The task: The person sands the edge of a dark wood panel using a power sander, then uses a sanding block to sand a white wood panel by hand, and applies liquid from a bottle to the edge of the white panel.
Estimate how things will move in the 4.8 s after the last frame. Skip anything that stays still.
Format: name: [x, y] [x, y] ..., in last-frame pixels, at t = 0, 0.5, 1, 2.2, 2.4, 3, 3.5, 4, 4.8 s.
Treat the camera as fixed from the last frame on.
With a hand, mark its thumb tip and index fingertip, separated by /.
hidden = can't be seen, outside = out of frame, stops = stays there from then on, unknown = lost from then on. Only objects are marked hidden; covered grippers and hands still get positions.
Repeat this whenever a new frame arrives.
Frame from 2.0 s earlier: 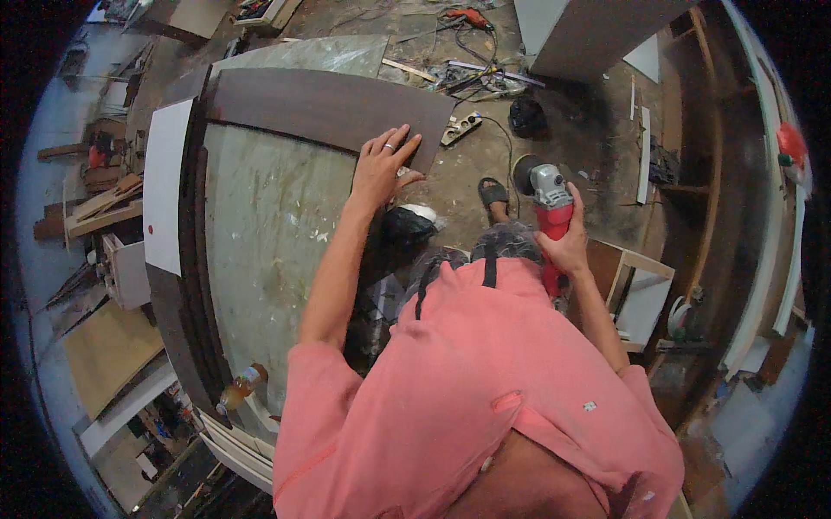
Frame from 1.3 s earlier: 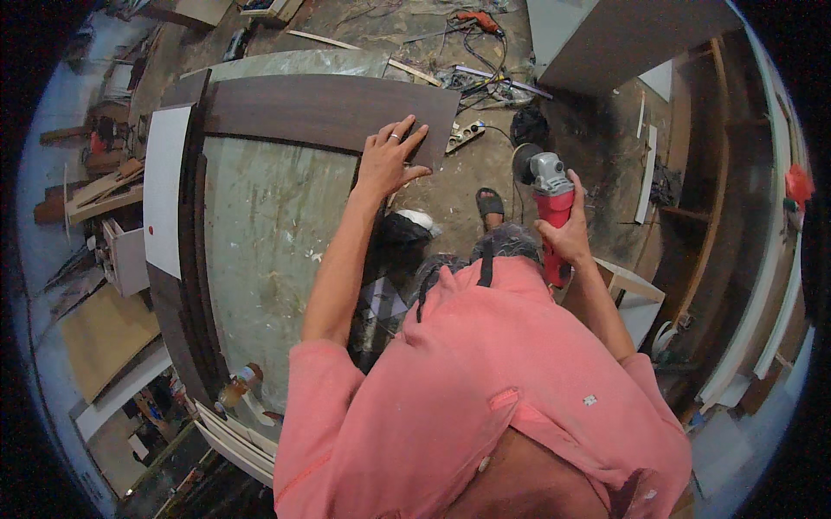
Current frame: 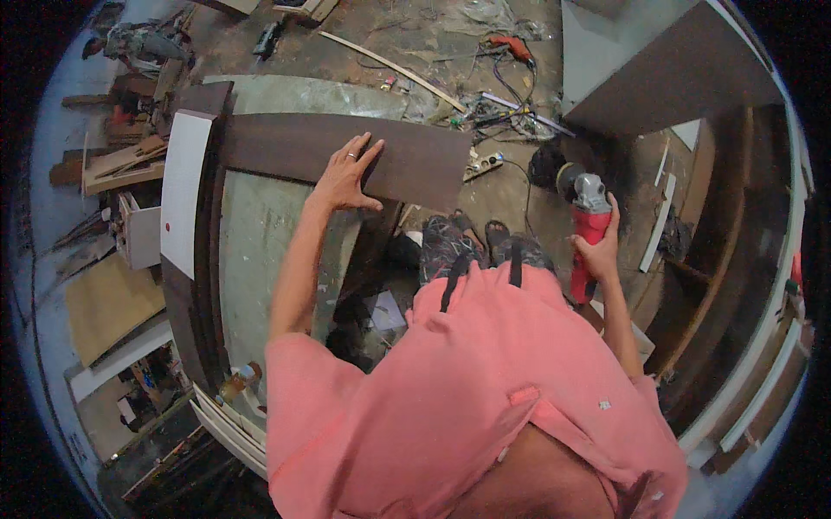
dark wood panel: [348, 151] [357, 151] [353, 167] [361, 223] [351, 215] [352, 231] [355, 221] [360, 214] [364, 211]
red and grey power sander: [590, 218] [602, 206] [601, 169] [625, 159] [561, 199] [425, 286] [419, 273] [435, 228] [496, 105]
left hand: [377, 206]/[382, 142] [342, 184]/[373, 118] [368, 191]/[383, 132] [351, 158]/[317, 169] [325, 206]/[295, 199] [319, 257]/[300, 248] [318, 261]/[298, 251] [316, 266]/[296, 255] [314, 275]/[295, 262]
right hand: [576, 236]/[609, 193] [585, 221]/[623, 186] [590, 188]/[616, 142] [625, 192]/[636, 121] [559, 234]/[570, 162] [455, 305]/[420, 266] [455, 294]/[417, 254] [465, 254]/[434, 206] [508, 135]/[499, 77]

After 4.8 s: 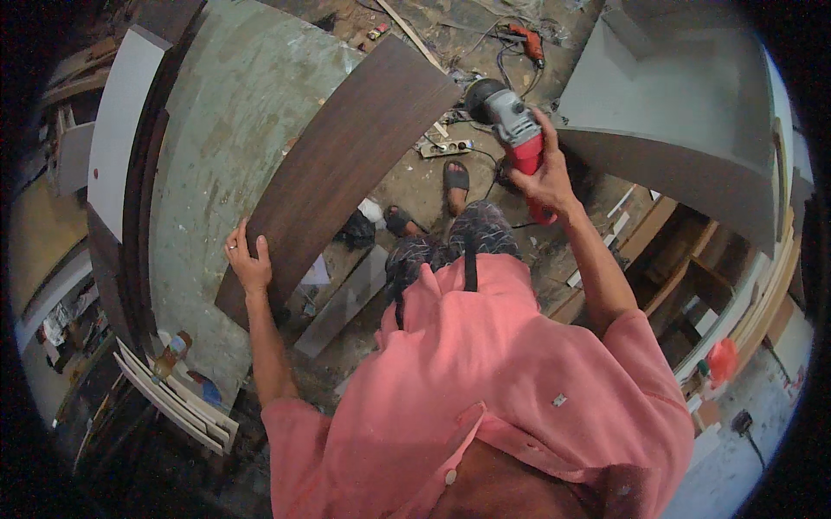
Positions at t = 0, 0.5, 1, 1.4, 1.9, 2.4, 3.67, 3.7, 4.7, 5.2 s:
dark wood panel: [327, 175] [317, 174] [324, 177] [323, 193] [323, 194] [318, 208] [269, 286] [269, 287] [255, 299] [250, 286]
red and grey power sander: [517, 134] [569, 174] [555, 203] [418, 285] [329, 334] [327, 331] [300, 374] [299, 374] [396, 351] [404, 354]
left hand: [261, 237]/[243, 219] [438, 117]/[427, 86] [300, 261]/[272, 236] [253, 271]/[238, 255] [247, 260]/[242, 250] [243, 271]/[238, 261] [220, 336]/[216, 329] [220, 336]/[216, 329] [261, 356]/[244, 341] [285, 311]/[266, 293]
right hand: [513, 166]/[535, 109] [553, 195]/[589, 152] [539, 228]/[574, 181] [423, 306]/[420, 270] [355, 349]/[326, 327] [353, 347]/[324, 325] [328, 385]/[295, 370] [327, 385]/[294, 371] [394, 360]/[409, 346] [400, 368]/[420, 347]

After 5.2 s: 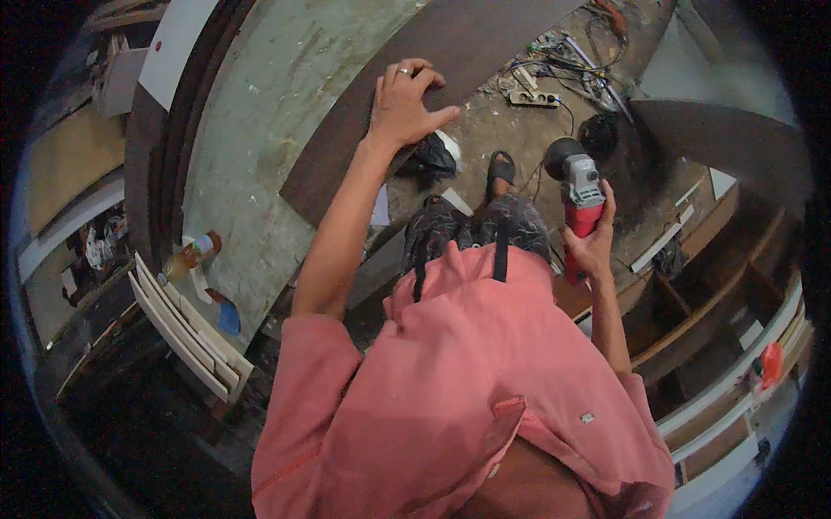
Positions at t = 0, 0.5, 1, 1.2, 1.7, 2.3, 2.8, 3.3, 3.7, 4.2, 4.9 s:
dark wood panel: [422, 67] [424, 73] [422, 72] [425, 73] [435, 65] [439, 51] [407, 86] [407, 82] [394, 99] [382, 109] [413, 79]
red and grey power sander: [582, 197] [556, 188] [427, 215] [428, 208] [524, 122] [648, 113] [595, 202] [522, 261] [525, 292] [500, 309] [502, 302]
left hand: [454, 112]/[439, 83] [457, 62]/[437, 38] [335, 117]/[328, 106] [333, 119]/[328, 108] [328, 124]/[322, 113] [458, 107]/[446, 80] [412, 143]/[390, 91] [334, 215]/[317, 162] [329, 205]/[321, 162] [311, 188]/[313, 155] [416, 172]/[396, 94]
right hand: [570, 225]/[605, 180] [550, 224]/[573, 173] [466, 247]/[432, 200] [465, 241]/[432, 195] [539, 164]/[540, 102] [630, 128]/[668, 96] [574, 222]/[624, 187] [498, 275]/[554, 259] [496, 299]/[555, 293] [472, 313]/[530, 311] [474, 311]/[532, 307]

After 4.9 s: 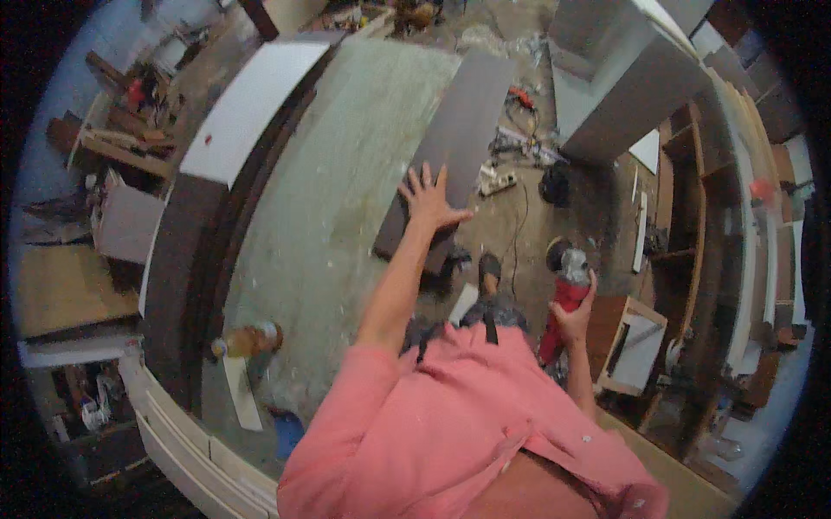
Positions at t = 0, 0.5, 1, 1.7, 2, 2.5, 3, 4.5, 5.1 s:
dark wood panel: [451, 149] [448, 140] [448, 114] [453, 114] [460, 118] [473, 127] [467, 126] [469, 129] [462, 127]
red and grey power sander: [570, 283] [596, 251] [600, 222] [523, 259] [488, 253] [498, 252] [491, 243] [488, 242] [519, 233]
left hand: [470, 216]/[439, 166] [464, 196]/[436, 152] [479, 147]/[440, 119] [435, 156]/[433, 134] [438, 159]/[443, 140] [451, 160]/[452, 144] [451, 164]/[448, 144] stops
right hand: [554, 304]/[591, 272] [582, 268]/[614, 238] [590, 242]/[615, 209] [524, 291]/[539, 247] [493, 291]/[504, 245] [495, 284]/[512, 241] [496, 278]/[506, 229] [498, 279]/[505, 229] [519, 262]/[534, 220]

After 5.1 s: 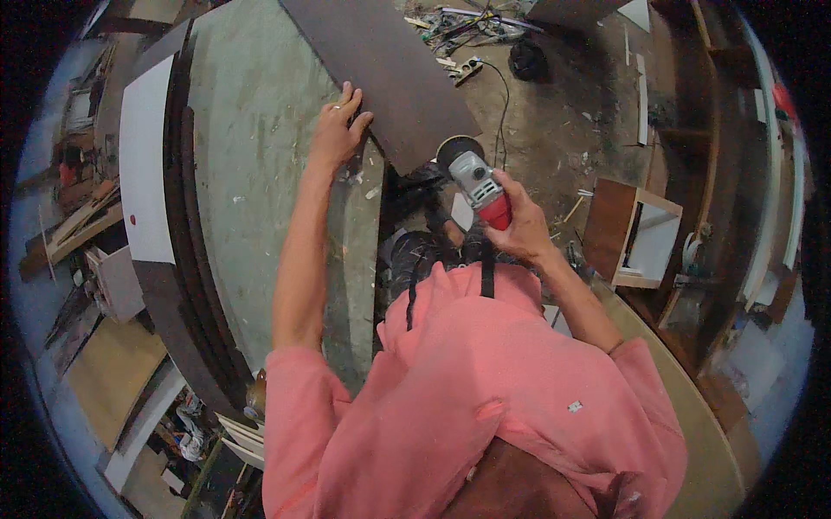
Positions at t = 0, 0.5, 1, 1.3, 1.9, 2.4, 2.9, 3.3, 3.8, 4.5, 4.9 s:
dark wood panel: [370, 58] [370, 52] [361, 52] [373, 60] [382, 64] [377, 59] [367, 59] [354, 44] [348, 28] [350, 38] [357, 49]
red and grey power sander: [480, 189] [571, 182] [579, 183] [490, 198] [449, 209] [457, 209] [532, 174] [594, 193] [596, 156] [584, 142] [585, 139]
left hand: [367, 116]/[358, 91] [388, 128]/[373, 97] [380, 168]/[384, 123] [360, 111]/[362, 84] [367, 105]/[368, 79] [364, 106]/[365, 81] [360, 109]/[362, 81] [434, 163]/[432, 124] [449, 94]/[420, 55] [458, 124]/[413, 79] [452, 146]/[417, 101]
right hand: [487, 224]/[496, 171] [557, 211]/[593, 165] [564, 213]/[594, 167] [509, 235]/[505, 182] [474, 245]/[462, 193] [478, 245]/[472, 191] [535, 210]/[549, 160] [578, 219]/[616, 180] [581, 183]/[617, 142] [576, 172]/[603, 125] [579, 169]/[601, 120]

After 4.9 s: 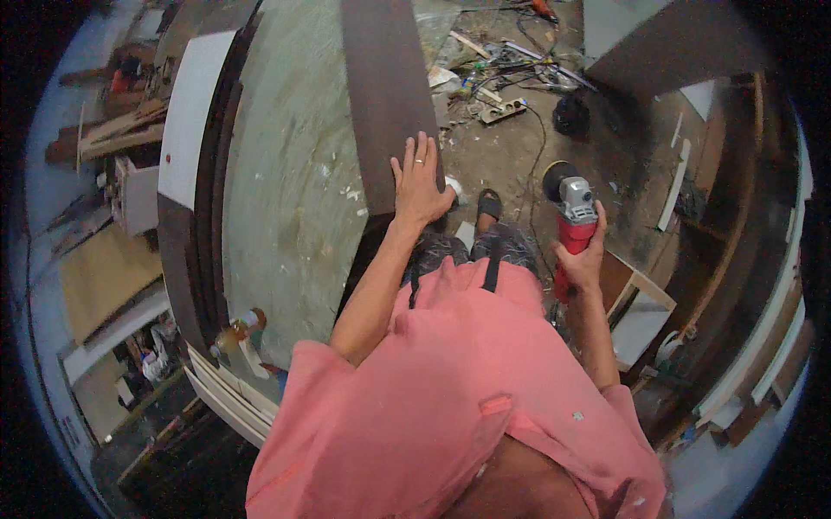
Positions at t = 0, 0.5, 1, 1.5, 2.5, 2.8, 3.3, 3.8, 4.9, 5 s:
dark wood panel: [390, 78] [375, 142] [390, 156] [397, 151] [397, 160] [396, 161] [398, 166] [394, 166] [393, 157] [392, 158]
red and grey power sander: [575, 215] [549, 238] [505, 260] [471, 267] [470, 218] [464, 262] [463, 237] [467, 257] [461, 256] [467, 253]
left hand: [448, 188]/[429, 139] [376, 212]/[348, 182] [361, 176]/[329, 166] [347, 185]/[334, 174] [343, 191]/[329, 181] stops
right hand: [560, 242]/[597, 202] [546, 268]/[562, 217] [528, 285]/[510, 245] [512, 283]/[471, 256] [501, 248]/[469, 208] [504, 274]/[464, 248] [503, 256]/[465, 224] [508, 271]/[467, 244] stops

